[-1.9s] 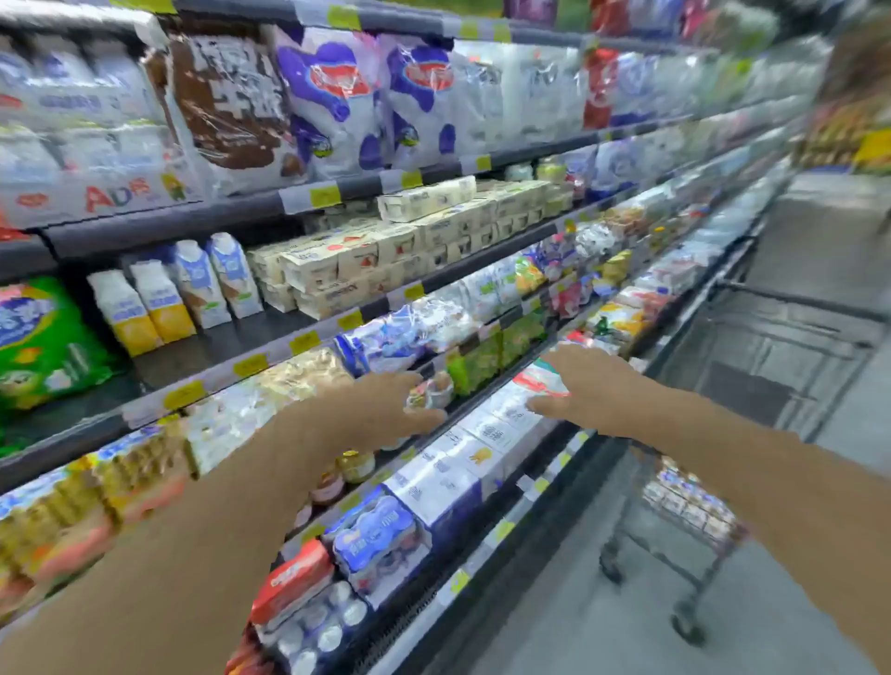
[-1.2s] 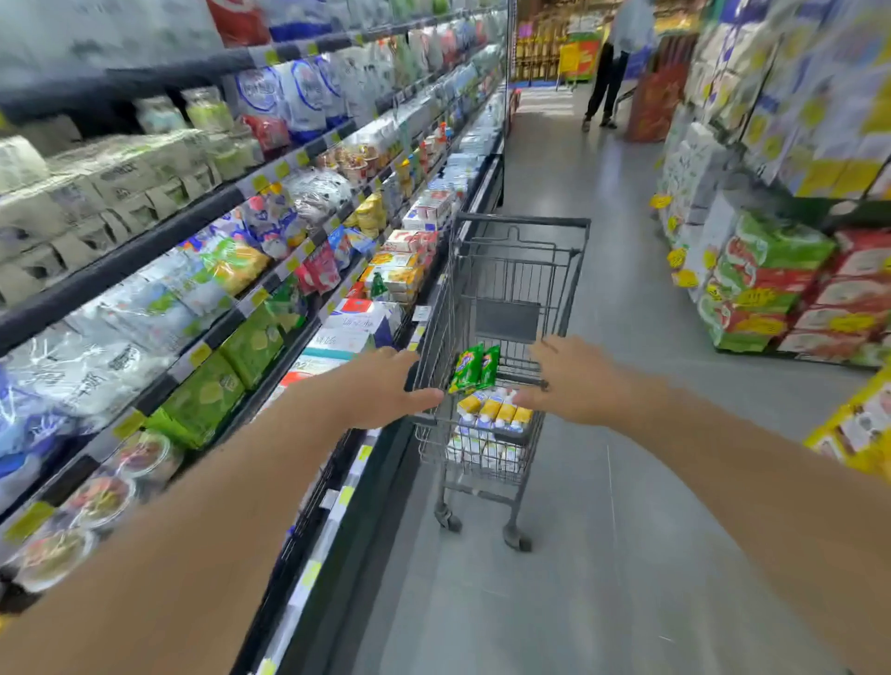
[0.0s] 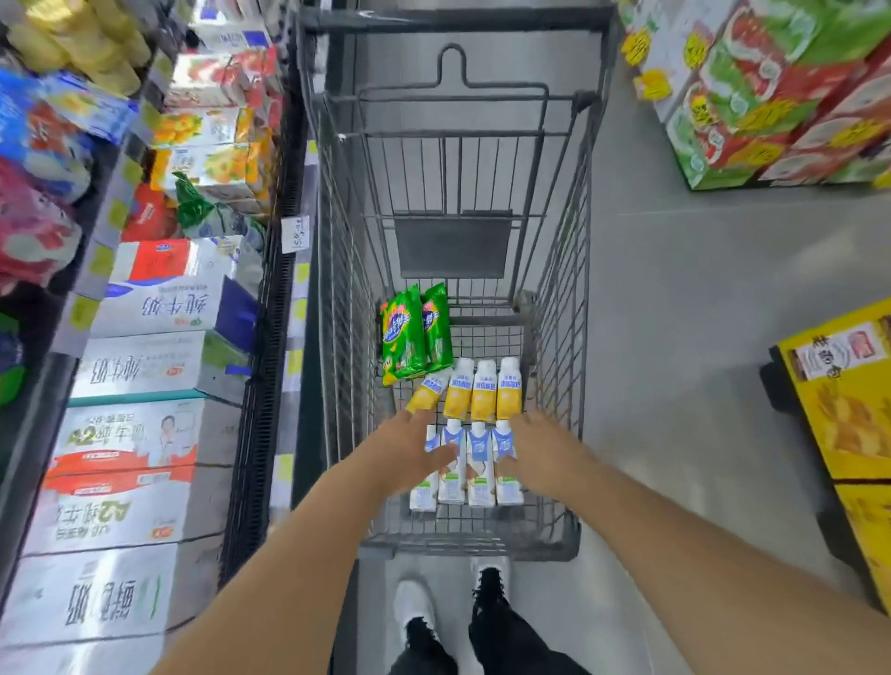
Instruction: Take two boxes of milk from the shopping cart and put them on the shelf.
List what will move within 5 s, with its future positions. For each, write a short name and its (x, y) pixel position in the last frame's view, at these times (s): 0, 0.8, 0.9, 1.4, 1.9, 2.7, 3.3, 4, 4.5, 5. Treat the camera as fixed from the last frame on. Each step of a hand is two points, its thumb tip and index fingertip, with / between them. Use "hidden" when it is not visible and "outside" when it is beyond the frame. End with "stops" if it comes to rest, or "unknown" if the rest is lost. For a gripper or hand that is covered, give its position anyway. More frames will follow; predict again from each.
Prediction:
blue and white milk carton: (425, 480) (428, 463) (428, 463) (426, 465) (420, 450) outside hidden hidden hidden hidden
blue and white milk carton: (508, 470) (507, 467) (507, 468) (504, 458) (499, 436) (139, 267) hidden hidden hidden hidden
left hand: (455, 446)/(428, 409) (449, 462)/(423, 457) (449, 462)/(423, 456) (442, 469)/(417, 459) (426, 448)/(408, 448) outside unknown
right hand: (499, 458)/(512, 428) (489, 459)/(512, 457) (488, 459)/(512, 457) (491, 451)/(514, 445) (482, 427)/(504, 420) (87, 299)/(162, 225) unknown

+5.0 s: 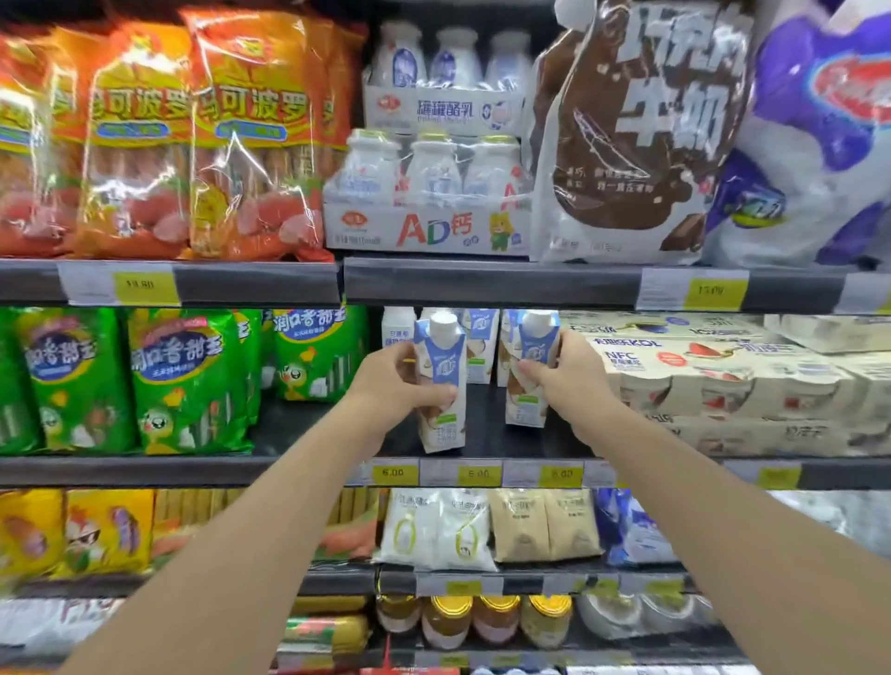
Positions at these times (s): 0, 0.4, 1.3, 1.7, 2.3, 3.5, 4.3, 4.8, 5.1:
blue and white milk carton: (441, 383) (433, 385) (482, 361) (482, 361) (483, 329) stops
blue and white milk carton: (530, 369) (524, 364) (529, 360) (529, 362) (534, 334) stops
left hand: (456, 400)/(441, 370) (445, 400)/(434, 371) (489, 388)/(475, 354) (472, 388)/(443, 358) (727, 543)/(700, 520) outside outside outside outside
right hand: (517, 359)/(533, 343) (509, 360)/(534, 336) (516, 367)/(537, 347) (510, 376)/(540, 350) (716, 539)/(722, 525) unknown

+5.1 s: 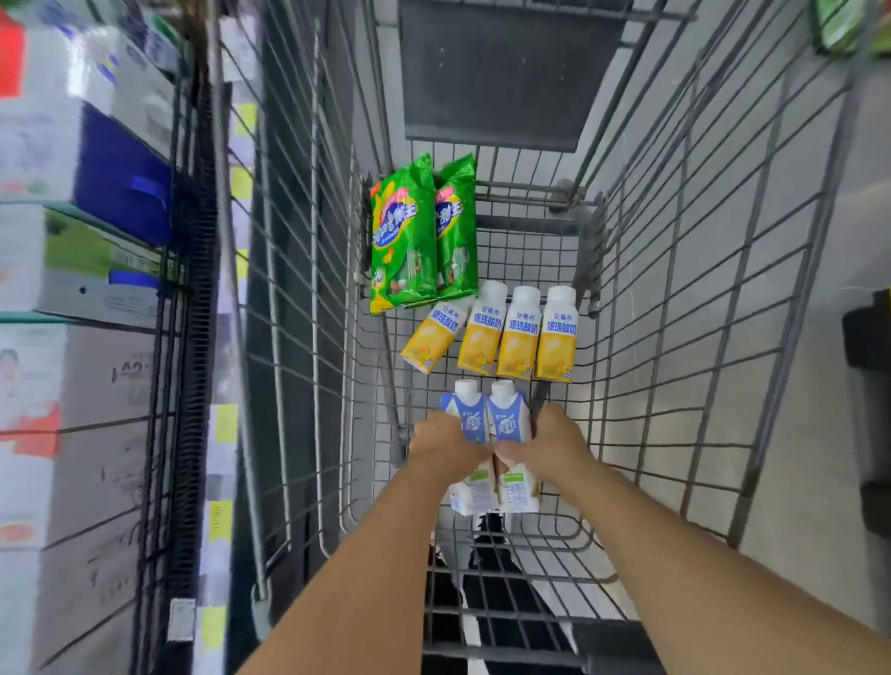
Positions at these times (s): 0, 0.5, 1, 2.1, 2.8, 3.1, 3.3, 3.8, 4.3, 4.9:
blue and white milk carton: (469, 447) (321, 499) hidden hidden hidden hidden hidden hidden hidden hidden
blue and white milk carton: (512, 447) (447, 454) hidden hidden hidden hidden hidden hidden hidden hidden
left hand: (495, 446)/(459, 440) (380, 499)/(369, 438) unknown
right hand: (490, 446)/(524, 430) (401, 486)/(471, 387) unknown

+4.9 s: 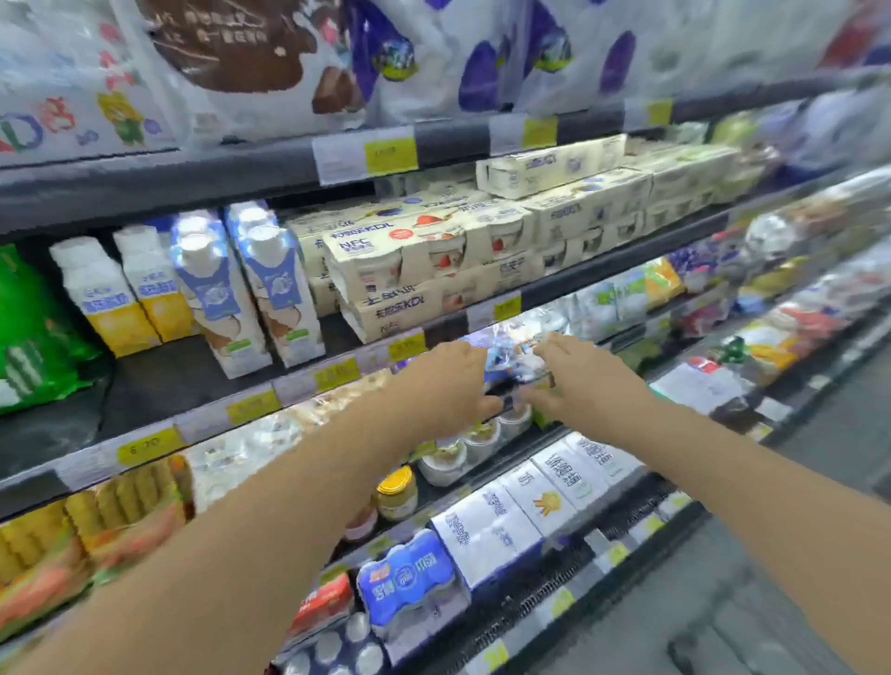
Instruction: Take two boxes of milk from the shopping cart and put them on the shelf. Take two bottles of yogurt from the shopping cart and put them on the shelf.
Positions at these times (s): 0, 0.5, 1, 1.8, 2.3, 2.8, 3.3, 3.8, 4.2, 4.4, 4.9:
yellow and white yogurt bottle: (826, 577) (826, 577) (826, 577) (826, 577) (826, 577) (822, 590) (877, 563) outside (840, 344) (758, 329) (496, 404)
yellow and white yogurt bottle: hidden outside outside outside outside outside outside outside outside (846, 344) (591, 367)
left hand: (503, 397)/(479, 368) (868, 434)/(813, 404) outside outside/(886, 540) (851, 585)/(826, 564) (862, 608)/(812, 572) outside/(886, 569) outside outside/(862, 340) (816, 343)/(782, 329) (558, 426)/(502, 402)
right hand: (523, 393)/(539, 361) outside outside outside outside outside outside outside outside (873, 352)/(879, 337) (606, 396)/(609, 363)

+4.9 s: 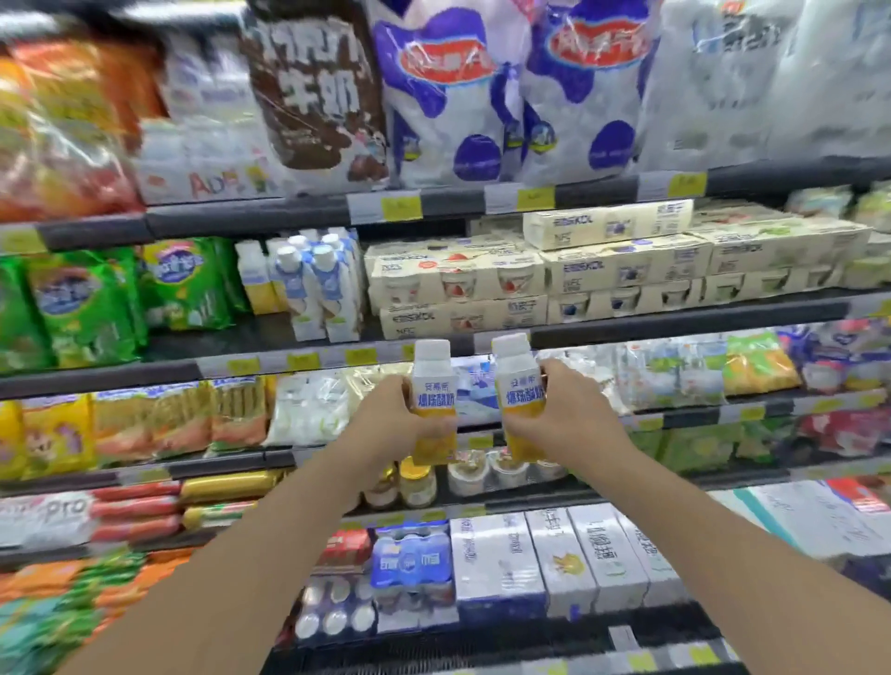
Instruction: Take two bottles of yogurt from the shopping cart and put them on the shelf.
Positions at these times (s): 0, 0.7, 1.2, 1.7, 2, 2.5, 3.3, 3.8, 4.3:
yellow and white yogurt bottle: (433, 401) (194, 348) (193, 303) (227, 298) (237, 293) (242, 287) stops
yellow and white yogurt bottle: (521, 397) (258, 341) (236, 301) (258, 293) (268, 291) (264, 288) (263, 279) (267, 277) (274, 280)
left hand: (458, 426)/(431, 398) (215, 364)/(197, 346) (213, 318)/(195, 301) (235, 318)/(219, 301) (244, 310)/(225, 295) (251, 303)/(228, 290) (254, 301)/(236, 288) (246, 301)/(232, 289) (246, 301)/(230, 288)
right hand: (499, 415)/(520, 392) (238, 355)/(252, 337) (223, 318)/(239, 290) (243, 312)/(259, 287) (245, 319)/(271, 298) (239, 323)/(275, 284) (252, 303)/(255, 264) (265, 291)/(257, 258) (265, 293)/(258, 268)

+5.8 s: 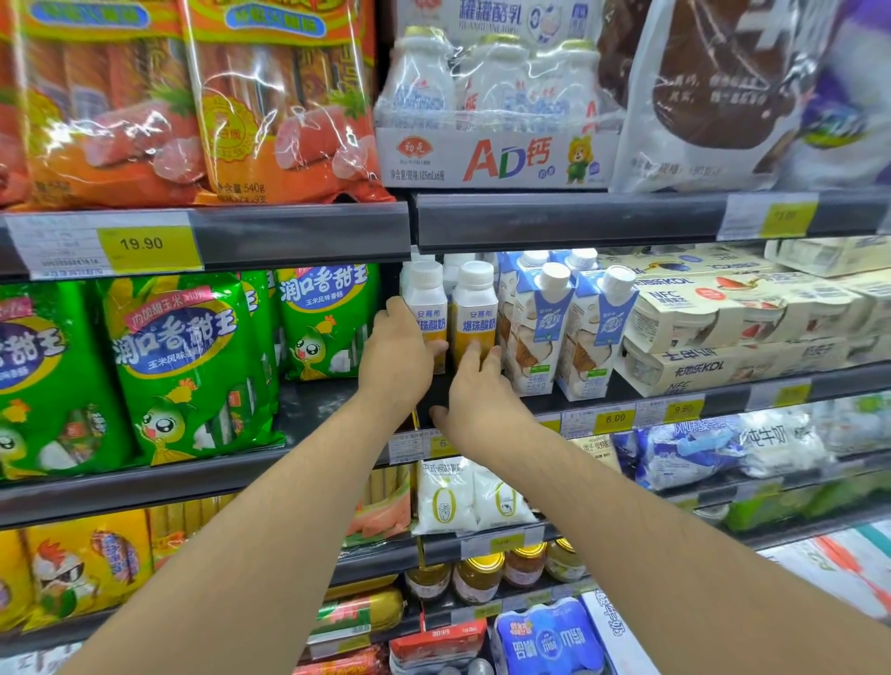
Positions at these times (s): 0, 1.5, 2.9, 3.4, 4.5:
left hand: (443, 337)/(403, 310) outside outside outside outside
right hand: (434, 405)/(481, 335) outside outside outside outside

